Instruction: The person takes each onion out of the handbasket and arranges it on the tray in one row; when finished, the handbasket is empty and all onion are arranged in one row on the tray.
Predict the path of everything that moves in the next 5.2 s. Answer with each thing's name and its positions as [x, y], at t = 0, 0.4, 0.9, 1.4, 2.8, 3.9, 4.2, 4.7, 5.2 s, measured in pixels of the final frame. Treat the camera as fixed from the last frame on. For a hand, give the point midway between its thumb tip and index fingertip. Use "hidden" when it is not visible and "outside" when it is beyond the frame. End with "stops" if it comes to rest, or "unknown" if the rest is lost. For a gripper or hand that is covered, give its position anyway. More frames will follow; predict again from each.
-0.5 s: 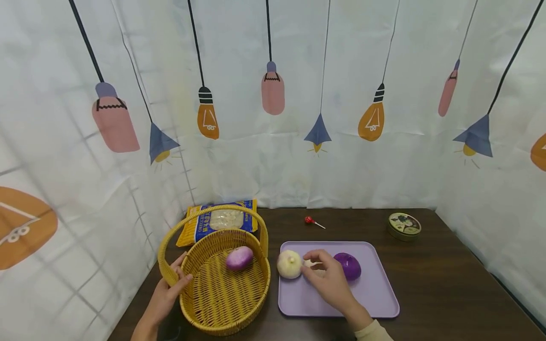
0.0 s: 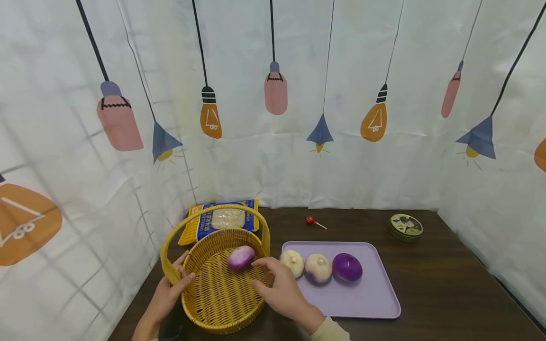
purple onion with a pale end: [241, 258] [241, 258] [239, 259] [233, 261] [224, 274] [236, 269] [241, 268] [258, 270] [280, 268]
right hand: [242, 277] [226, 274] [223, 263] [220, 264] [209, 279] [223, 271] [228, 269] [243, 271] [267, 268]

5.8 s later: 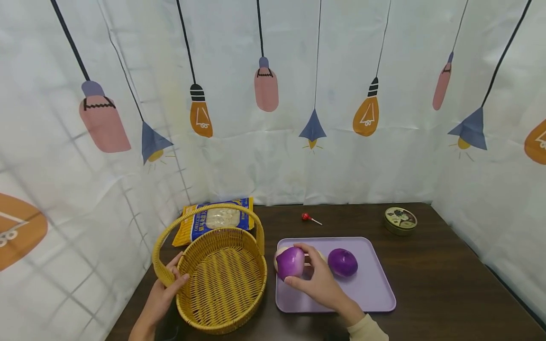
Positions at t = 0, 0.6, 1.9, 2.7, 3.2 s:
purple onion with a pale end: [290, 263] [320, 261] [377, 251] [376, 259] [371, 262]
right hand: [282, 265] [312, 261] [371, 250] [370, 260] [366, 263]

